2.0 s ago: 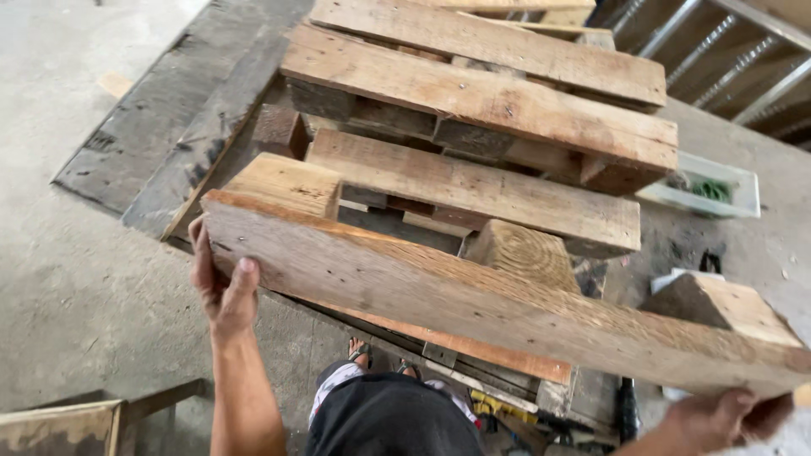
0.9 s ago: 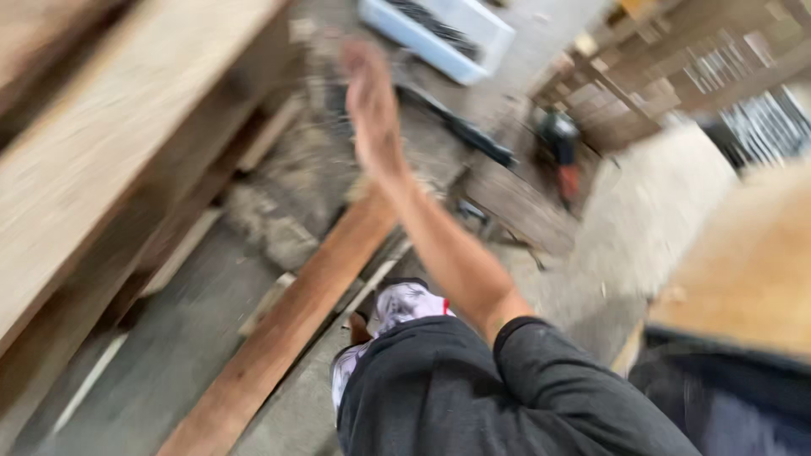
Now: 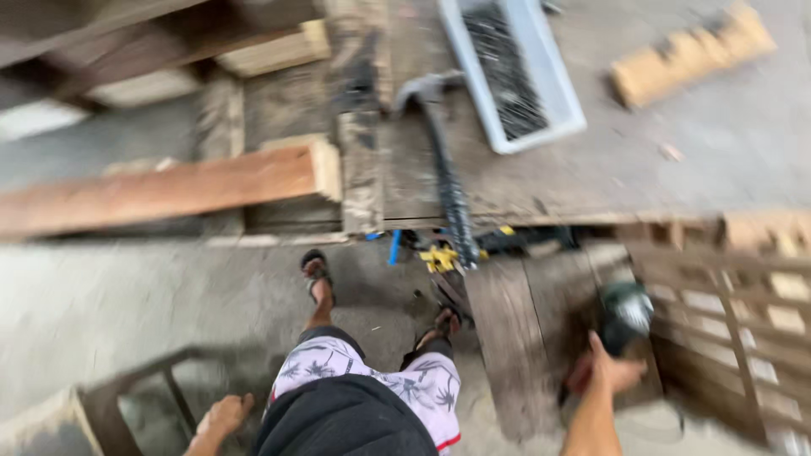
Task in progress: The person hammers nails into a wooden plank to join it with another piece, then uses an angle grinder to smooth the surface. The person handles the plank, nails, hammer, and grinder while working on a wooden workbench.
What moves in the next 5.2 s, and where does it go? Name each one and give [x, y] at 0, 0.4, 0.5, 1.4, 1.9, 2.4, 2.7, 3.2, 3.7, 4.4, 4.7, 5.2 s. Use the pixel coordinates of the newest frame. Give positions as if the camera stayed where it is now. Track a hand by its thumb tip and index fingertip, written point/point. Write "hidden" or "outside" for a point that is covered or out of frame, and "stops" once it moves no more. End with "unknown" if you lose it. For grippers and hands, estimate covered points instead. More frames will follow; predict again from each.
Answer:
reddish wooden plank with three blocks: [133, 196] [133, 196] [133, 196] [133, 196] [133, 196] [133, 196] [133, 196] [133, 196] [131, 174] [137, 171] [116, 173] [112, 175]
red and black angle grinder: [612, 336] [601, 349] [598, 362] [350, 344] [316, 324] [366, 297] [375, 284] [397, 277] [438, 292] [417, 257] [391, 243] [407, 240]
left hand: [265, 379]/[257, 396] [299, 392]/[304, 380] [319, 371]/[322, 357] outside/[300, 374] [273, 405]/[286, 360] [329, 370]/[336, 328] [354, 389]/[347, 315] [327, 349]/[328, 294] [212, 184]/[219, 145] [224, 170]/[221, 141] [201, 215]/[189, 145] [200, 227]/[192, 147]
right hand: [590, 315]/[664, 354] [586, 322]/[608, 340] [589, 334]/[609, 338] [368, 349]/[364, 307] [342, 306]/[339, 288] [353, 296]/[370, 271] [361, 290]/[389, 262] [385, 271]/[416, 250] [405, 299]/[443, 279] [369, 283]/[425, 234] [347, 266]/[396, 225] [357, 261]/[408, 210]

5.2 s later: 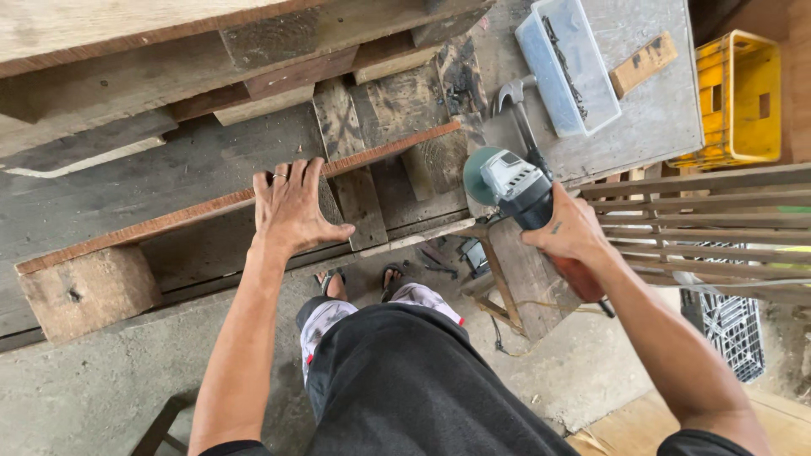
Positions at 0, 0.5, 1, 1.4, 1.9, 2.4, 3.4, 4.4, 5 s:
red and black angle grinder: [537, 213] [528, 202] [524, 167] [529, 148] [516, 151] [515, 151] [495, 157] [488, 166] [527, 208]
left hand: [350, 237]/[316, 159] [348, 241]/[314, 159] [343, 240]/[308, 159] [342, 240]/[307, 159] [343, 239]/[308, 157] [345, 241]/[308, 158] [348, 238]/[310, 155] [345, 237]/[308, 155] [343, 195]/[313, 153]
right hand: [525, 235]/[550, 190] [518, 222]/[544, 186] [517, 190]/[540, 153] [523, 173]/[548, 138] [513, 173]/[535, 137] [507, 178]/[531, 140] [491, 186]/[515, 149] [488, 189]/[511, 152] [516, 231]/[540, 192]

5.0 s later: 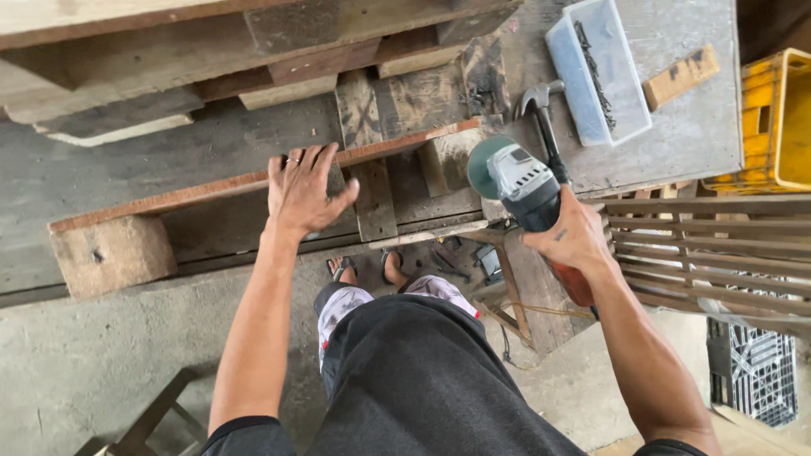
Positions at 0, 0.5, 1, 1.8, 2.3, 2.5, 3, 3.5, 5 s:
red and black angle grinder: [541, 214] [547, 212] [547, 199] [526, 178] [512, 190] [542, 173] [525, 245] [536, 239] [554, 191]
left hand: [357, 186]/[331, 143] [333, 168]/[331, 147] stops
right hand: [527, 237]/[556, 199] [531, 237]/[558, 193] [536, 226]/[562, 185] [517, 206]/[538, 165] [520, 211]/[531, 172] [534, 202]/[558, 161] [519, 266]/[537, 228] [526, 264]/[545, 227] [553, 215]/[565, 177]

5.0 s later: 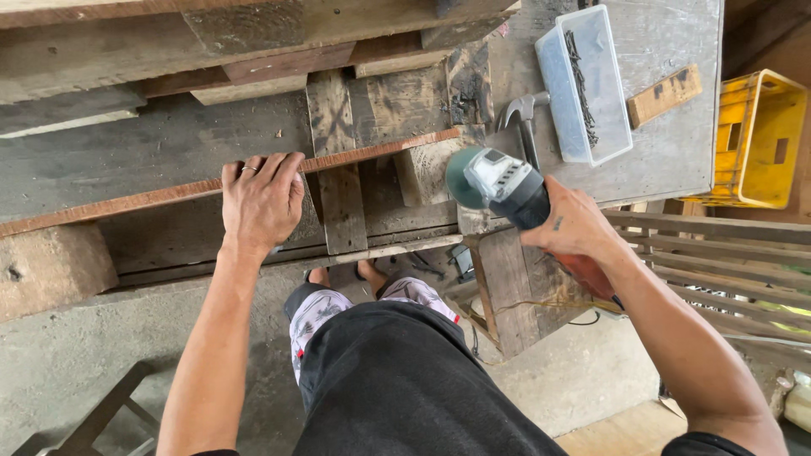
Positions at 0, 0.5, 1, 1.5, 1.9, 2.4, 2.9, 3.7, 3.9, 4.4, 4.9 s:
red and black angle grinder: [530, 210] [532, 218] [529, 213] [517, 171] [505, 171] [493, 179] [501, 161] [535, 166] [552, 180] [522, 185] [501, 183]
left hand: [295, 176]/[296, 155] [297, 177]/[298, 156] [298, 177]/[299, 156] [293, 176]/[297, 153] [279, 168]/[280, 155] [274, 170]/[275, 155] [274, 170]/[276, 154] [276, 171]/[276, 155] [280, 172]/[279, 155] [539, 273]/[527, 230] [539, 253]/[536, 230]
right hand: [527, 235]/[542, 195] [527, 242]/[538, 197] [524, 239]/[540, 197] [508, 204]/[533, 165] [497, 202]/[520, 164] [494, 202]/[515, 162] [486, 192]/[516, 153] [516, 188]/[552, 155] [529, 202]/[569, 166] [497, 206]/[535, 177] [483, 202]/[526, 176]

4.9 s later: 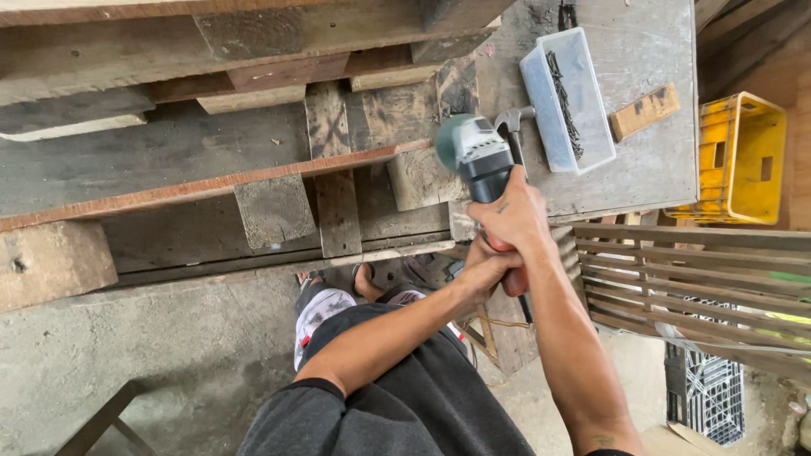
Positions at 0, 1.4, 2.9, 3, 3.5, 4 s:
red and black angle grinder: [489, 190] [457, 179] [461, 168] [434, 170] [428, 185] [422, 197]
left hand: [528, 257]/[524, 234] [502, 239]/[496, 215] [514, 216]/[508, 195] [491, 221]/[487, 204] [477, 243]/[469, 220] [468, 261]/[468, 235]
right hand: [472, 208]/[512, 183] [435, 197]/[479, 164] [443, 184]/[484, 146] [419, 192]/[455, 149] [409, 205]/[452, 166] [407, 212]/[452, 179]

